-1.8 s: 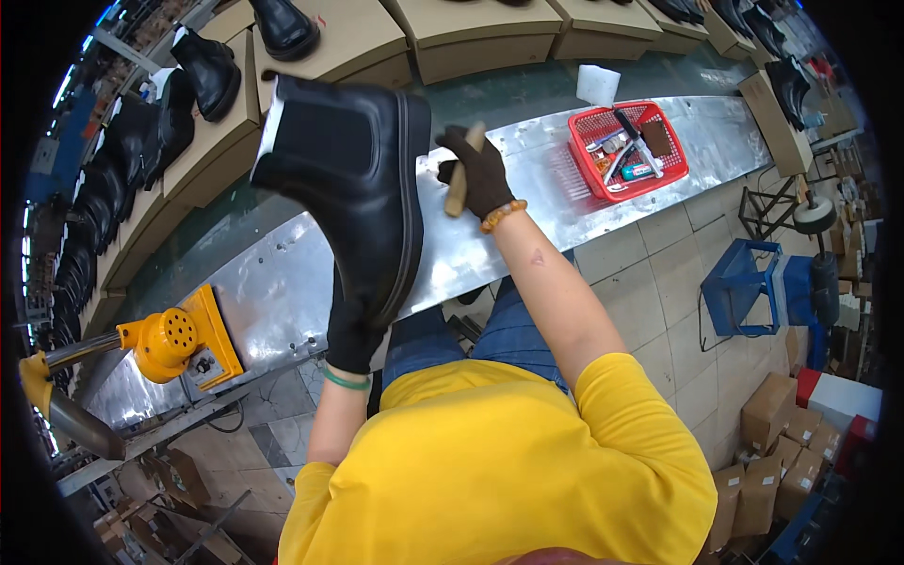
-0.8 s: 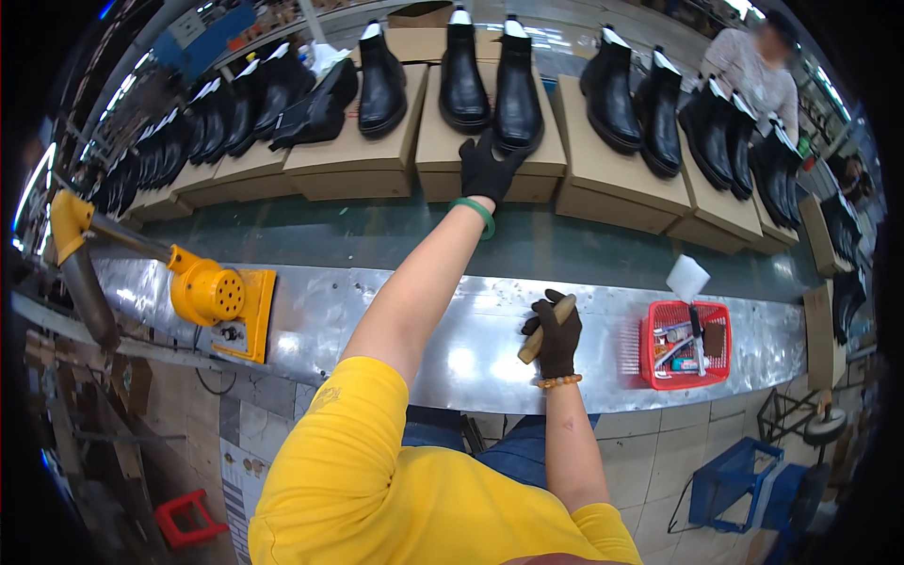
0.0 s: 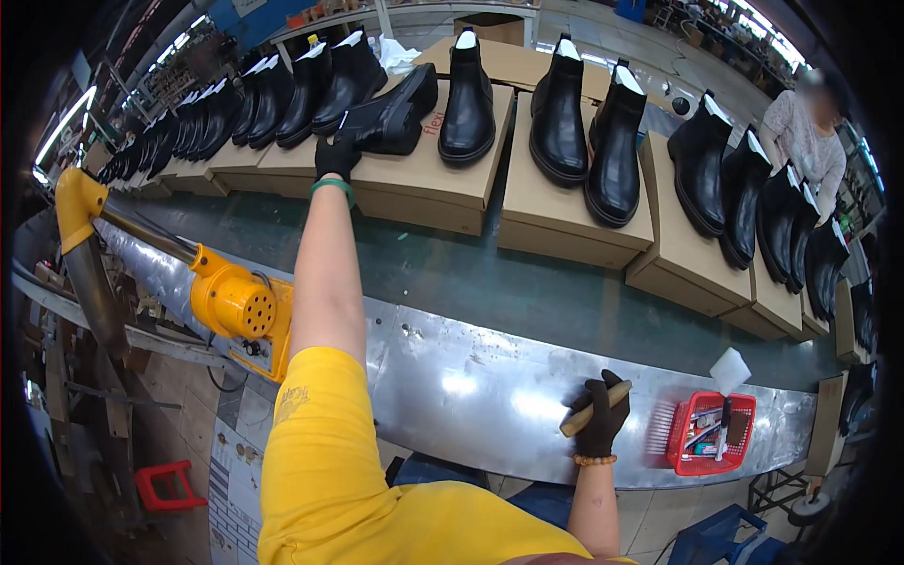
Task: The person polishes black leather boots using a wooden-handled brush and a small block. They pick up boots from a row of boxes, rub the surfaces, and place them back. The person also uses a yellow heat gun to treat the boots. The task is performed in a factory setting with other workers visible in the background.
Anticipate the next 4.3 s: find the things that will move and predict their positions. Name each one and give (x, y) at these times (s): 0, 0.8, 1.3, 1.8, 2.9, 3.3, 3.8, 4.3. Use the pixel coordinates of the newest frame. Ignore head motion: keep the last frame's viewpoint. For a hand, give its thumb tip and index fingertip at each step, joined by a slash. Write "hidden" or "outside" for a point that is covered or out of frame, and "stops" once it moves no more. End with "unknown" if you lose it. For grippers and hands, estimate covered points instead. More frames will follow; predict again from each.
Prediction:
black leather ankle boot: (393, 116) (393, 130) (385, 259) (417, 406) (454, 446) (440, 452) (461, 465) (229, 449)
wooden hand tool: (596, 408) (592, 402) (589, 395) (575, 404) (540, 425) (521, 421) (506, 440) (488, 403)
left hand: (356, 158)/(347, 129) (366, 150)/(348, 145) (367, 271)/(357, 234) (421, 423)/(416, 357) (418, 425)/(404, 392) (418, 488)/(406, 427) (435, 499)/(424, 466) (232, 449)/(214, 425)
right hand: (596, 385)/(601, 373) (592, 378)/(598, 366) (590, 369)/(595, 360) (568, 381)/(574, 364) (543, 404)/(535, 369) (528, 390)/(518, 363) (509, 393)/(509, 368) (466, 376)/(467, 370)

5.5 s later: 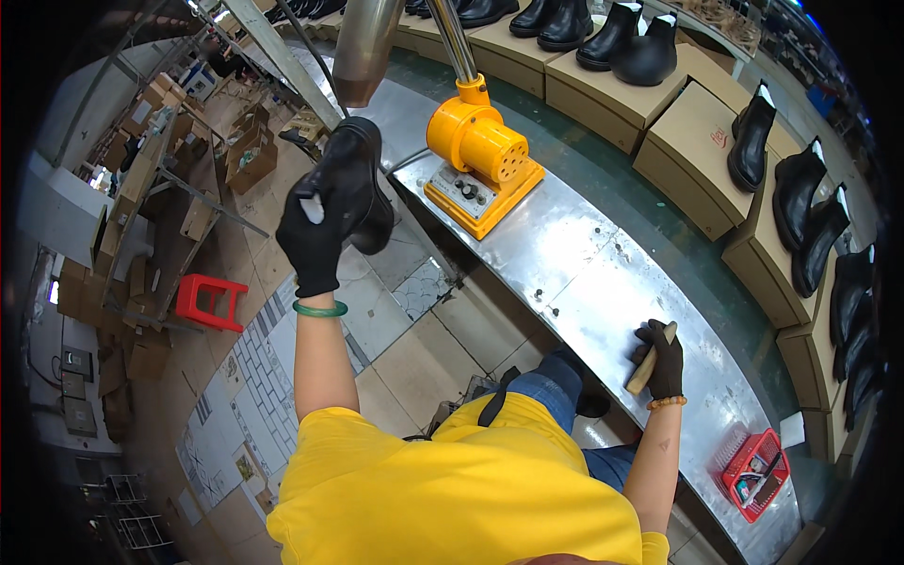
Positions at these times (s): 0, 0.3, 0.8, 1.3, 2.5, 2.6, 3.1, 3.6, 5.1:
black leather ankle boot: (350, 181) (363, 193) (485, 226) (668, 318) (677, 318) (677, 317) (676, 307) (678, 300) (682, 300)
wooden hand tool: (651, 357) (652, 357) (680, 353) (753, 360) (760, 304) (760, 306) (758, 299) (757, 295) (752, 260)
left hand: (337, 193)/(314, 177) (313, 186)/(307, 176) (442, 225)/(438, 198) (646, 335)/(646, 287) (643, 374)/(687, 326) (642, 374)/(687, 328) (641, 360)/(677, 316) (648, 352)/(682, 301) (657, 330)/(685, 269)
right hand: (655, 325)/(648, 324) (656, 323)/(648, 324) (688, 324)/(687, 313) (786, 351)/(773, 351) (815, 316)/(780, 312) (815, 318)/(780, 315) (805, 290)/(777, 303) (805, 284)/(774, 298) (791, 236)/(763, 229)

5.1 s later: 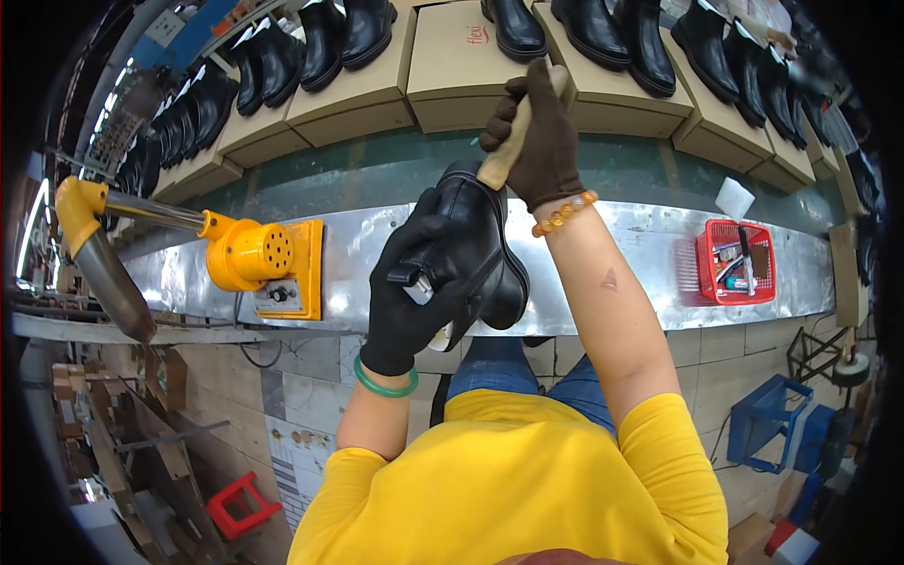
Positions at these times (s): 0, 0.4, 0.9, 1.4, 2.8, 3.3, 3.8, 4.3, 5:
black leather ankle boot: (466, 247) (481, 248) (492, 230) (482, 247) (458, 250) (449, 261) (422, 251) (440, 258) (573, 278)
wooden hand tool: (521, 127) (515, 122) (538, 127) (496, 116) (532, 136) (509, 132) (520, 143) (533, 149) (658, 195)
left hand: (467, 295)/(441, 221) (480, 306)/(461, 235) (488, 300)/(470, 226) (478, 309)/(468, 250) (476, 319)/(467, 262) (480, 330)/(475, 289) (461, 318)/(449, 278) (491, 336)/(479, 276) (542, 313)/(516, 248)
right hand: (540, 64)/(509, 88) (503, 58)/(492, 88) (537, 65)/(526, 95) (441, 107)/(462, 120) (505, 97)/(501, 116) (461, 120)/(466, 134) (500, 108)/(489, 133) (518, 109)/(510, 135) (684, 153)/(662, 171)

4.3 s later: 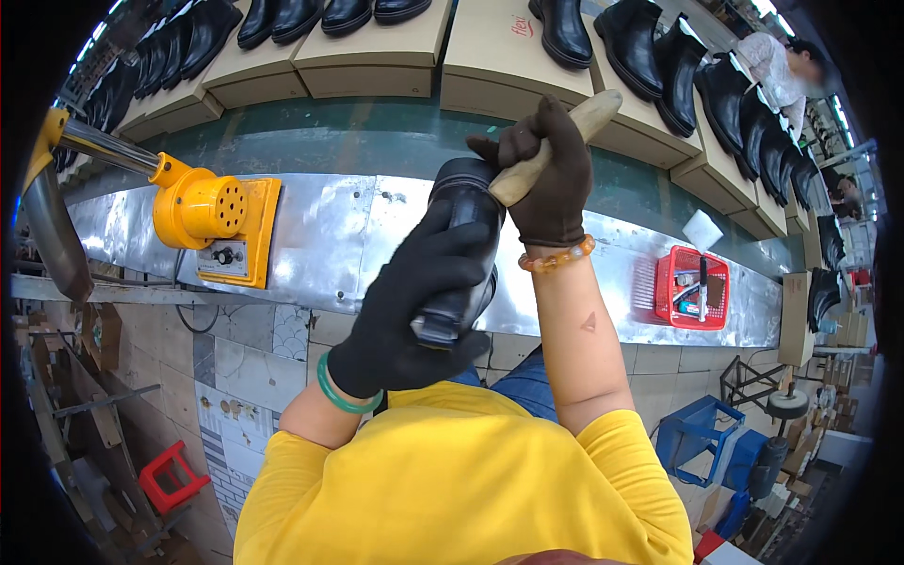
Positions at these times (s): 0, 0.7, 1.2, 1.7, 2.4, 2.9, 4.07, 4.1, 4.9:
black leather ankle boot: (459, 247) (556, 283) (544, 302) (505, 251) (541, 17) (552, 11) stops
wooden hand tool: (555, 148) (649, 218) (643, 217) (623, 216) (577, 273) (572, 272) (568, 263) stops
left hand: (477, 335)/(483, 271) (507, 310)/(495, 241) (483, 316)/(475, 245) (463, 283)/(456, 238) (541, 38)/(508, 14) (522, 91)/(509, 55) (530, 257)/(529, 221) stops
right hand: (551, 104)/(534, 128) (683, 186)/(658, 197) (705, 215)/(646, 177) (677, 214)/(633, 188) (583, 252)/(565, 250) (579, 252)/(560, 252) (559, 246)/(554, 245) (559, 245)/(554, 245) (573, 243)/(558, 243)

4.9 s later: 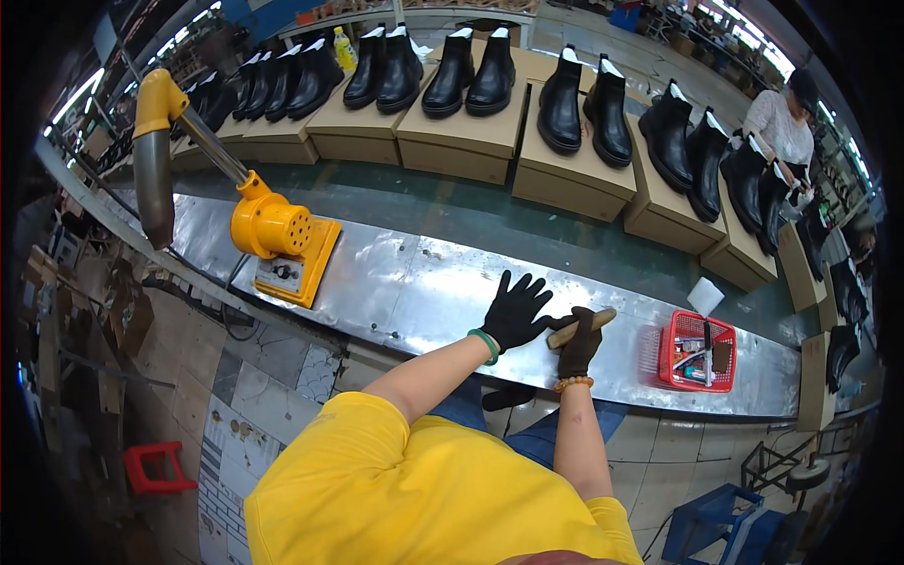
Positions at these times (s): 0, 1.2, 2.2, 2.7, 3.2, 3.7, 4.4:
left hand: (546, 320)/(549, 293) (534, 311)/(540, 308) (534, 311)/(537, 307) (525, 306)/(534, 299) (521, 309)/(531, 304) (525, 309)/(532, 301) (521, 310)/(526, 309)

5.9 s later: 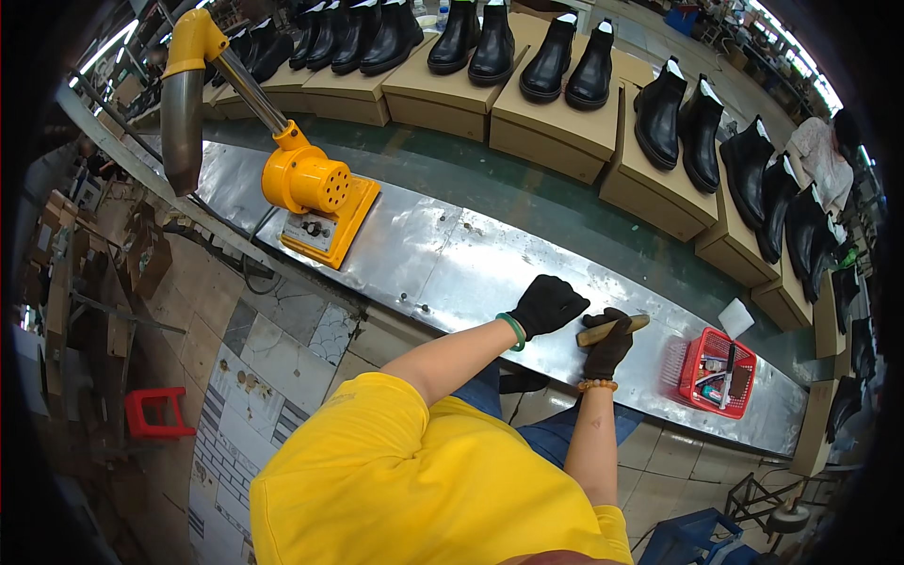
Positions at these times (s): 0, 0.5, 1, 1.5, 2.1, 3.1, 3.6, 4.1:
wooden hand tool: (613, 329) (605, 330) (600, 328) (599, 327) (595, 327) (590, 325) stops
right hand: (627, 317)/(607, 311) (613, 312)/(596, 313) (602, 308)/(594, 309) (598, 306)/(592, 307) (608, 308)/(592, 307) (587, 306)/(587, 304) stops

